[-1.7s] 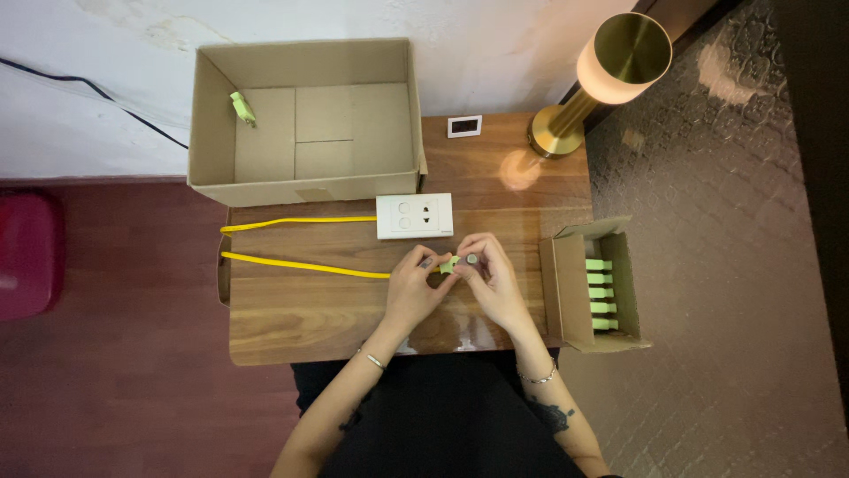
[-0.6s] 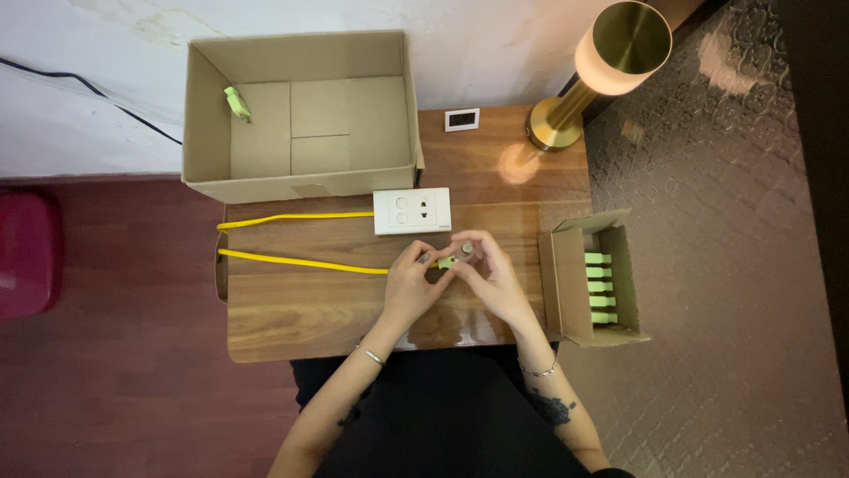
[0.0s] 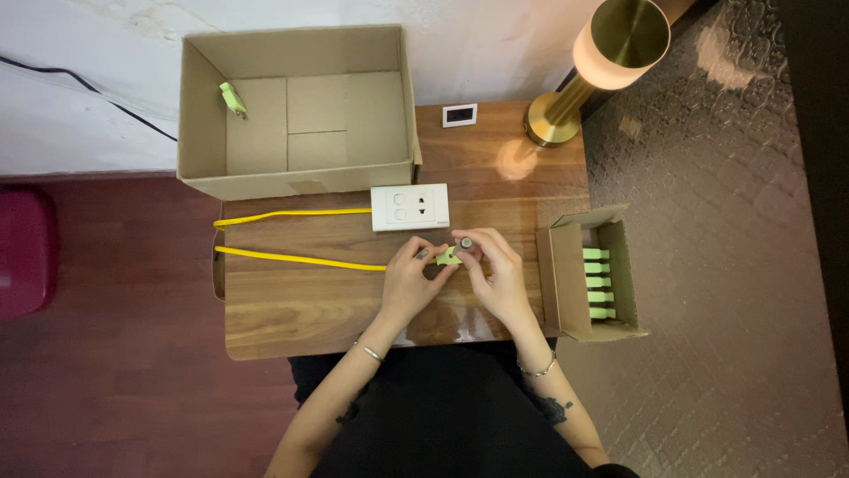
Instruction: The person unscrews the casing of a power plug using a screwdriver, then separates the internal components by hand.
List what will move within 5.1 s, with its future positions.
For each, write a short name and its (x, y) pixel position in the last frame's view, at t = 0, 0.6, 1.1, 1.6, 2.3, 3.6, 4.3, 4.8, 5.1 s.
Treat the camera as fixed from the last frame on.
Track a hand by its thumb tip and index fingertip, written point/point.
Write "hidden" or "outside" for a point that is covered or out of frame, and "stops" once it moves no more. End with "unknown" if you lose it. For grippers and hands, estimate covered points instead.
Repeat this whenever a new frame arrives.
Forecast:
clear-handled tester screwdriver: (463, 247) (496, 222) stops
green plug cover half: (448, 256) (451, 256) (452, 256) (449, 271) (450, 271) (457, 252) (461, 245) (466, 237) (466, 239)
metal plug prong: hidden (468, 249) (468, 248) (468, 255) (468, 266) hidden hidden hidden (464, 267)
metal plug prong: hidden (469, 257) (469, 256) (469, 263) (468, 274) stops
left hand: (453, 267)/(446, 250) (452, 268)/(446, 250) (449, 270)/(446, 251) (445, 284)/(445, 263) (424, 280)/(425, 275) stops
right hand: (457, 253)/(454, 234) (498, 237)/(500, 234) (490, 246)/(483, 241) (455, 282)/(454, 260) (455, 283)/(454, 262) (468, 257)/(465, 254) (471, 255)/(466, 247) (475, 253)/(469, 248) (472, 268)/(469, 268)

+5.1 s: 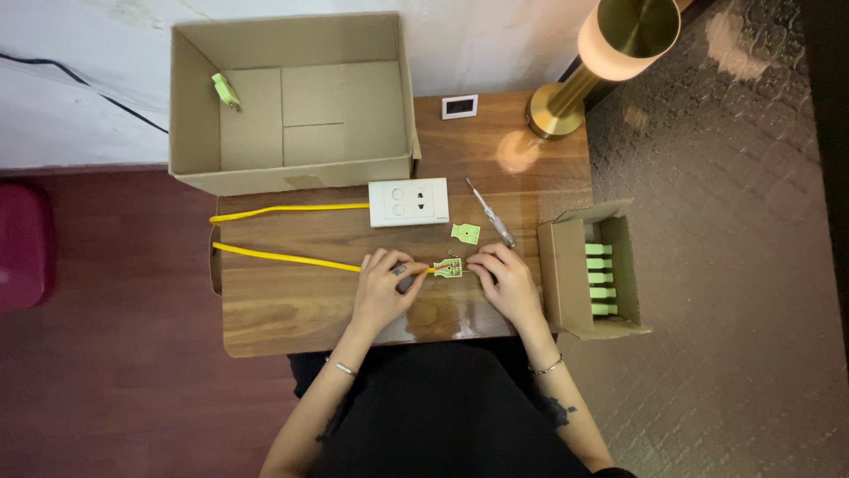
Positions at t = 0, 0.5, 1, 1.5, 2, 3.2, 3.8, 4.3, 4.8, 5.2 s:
metal plug prong: (464, 271) (464, 271) (464, 271) (464, 271) (465, 270) (462, 252) stops
left hand: (423, 276)/(425, 271) (422, 276)/(425, 271) (422, 277)/(425, 271) (423, 276)/(425, 271) (422, 275)/(425, 270) (415, 275)/(422, 270) (398, 250)/(399, 250) (404, 239)/(407, 238) (395, 243)/(399, 241) (395, 244)/(398, 240)
right hand: (471, 263)/(468, 263) (472, 263)/(471, 262) (478, 255)/(476, 253) (469, 269)/(469, 264) (467, 277)/(467, 270) (465, 269)/(464, 257) (460, 278)/(460, 261) stops

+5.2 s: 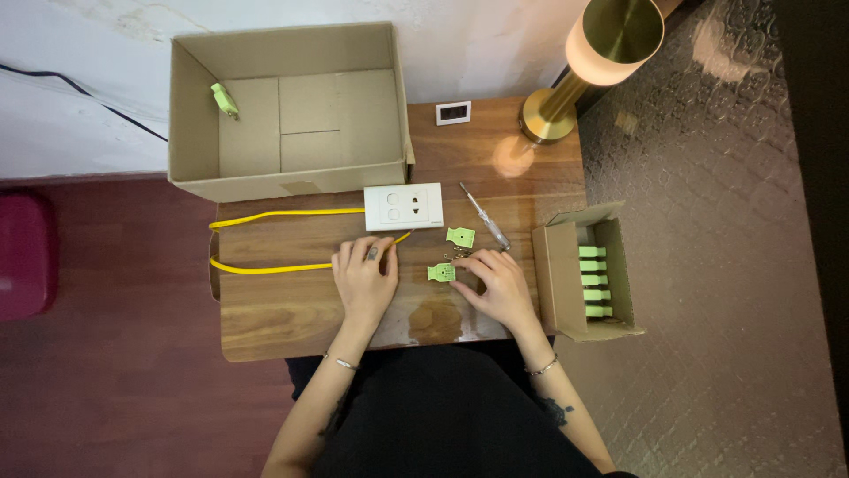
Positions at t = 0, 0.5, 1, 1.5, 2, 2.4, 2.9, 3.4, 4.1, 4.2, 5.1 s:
metal plug prong: (462, 250) (462, 250) (462, 250) (462, 250) (462, 250) (462, 250) (461, 251) (456, 269) stops
metal plug prong: (458, 256) (463, 257) (461, 258) (456, 274) stops
left hand: (390, 249)/(393, 245) (439, 282)/(437, 262) stops
right hand: (455, 283)/(454, 267) (470, 263)/(469, 259) (471, 261)/(469, 259) (460, 276)/(460, 274) (461, 277)/(461, 275) (463, 271)/(463, 267) (473, 257)/(472, 253) (463, 268)/(462, 267) (471, 261)/(465, 258) (472, 256)/(466, 249) (471, 248)/(466, 236)

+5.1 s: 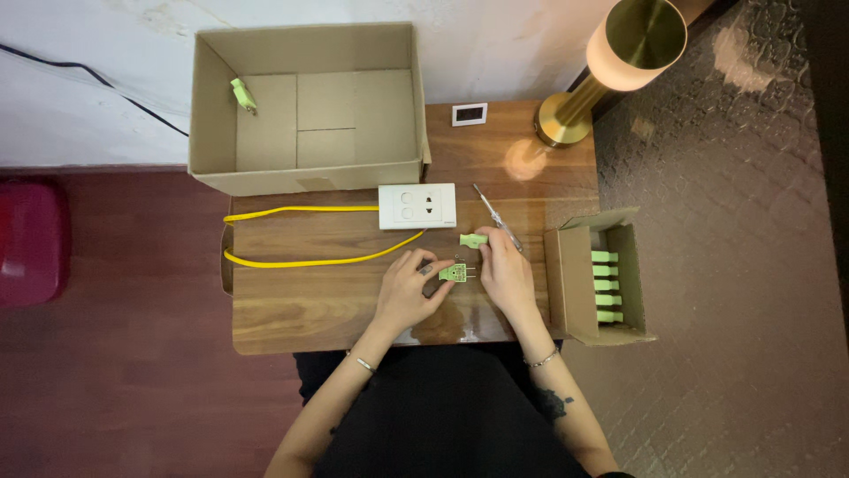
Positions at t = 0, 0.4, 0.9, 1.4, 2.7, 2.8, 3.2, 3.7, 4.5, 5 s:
green plug cover half: (472, 240) (470, 238) (468, 254) (454, 273) (457, 273) stops
left hand: (451, 284)/(452, 265) (452, 283)/(452, 265) (449, 285)/(450, 253) (445, 286)/(451, 254) (449, 282)/(451, 272) (449, 282)/(449, 271) (437, 271)/(452, 262) (438, 265)/(437, 260) (442, 269)/(439, 263) (455, 281)/(450, 275)
right hand: (484, 249)/(479, 237) (473, 251)/(476, 229) (470, 269)/(473, 246) (461, 283)/(458, 264) (466, 282)/(468, 269) stops

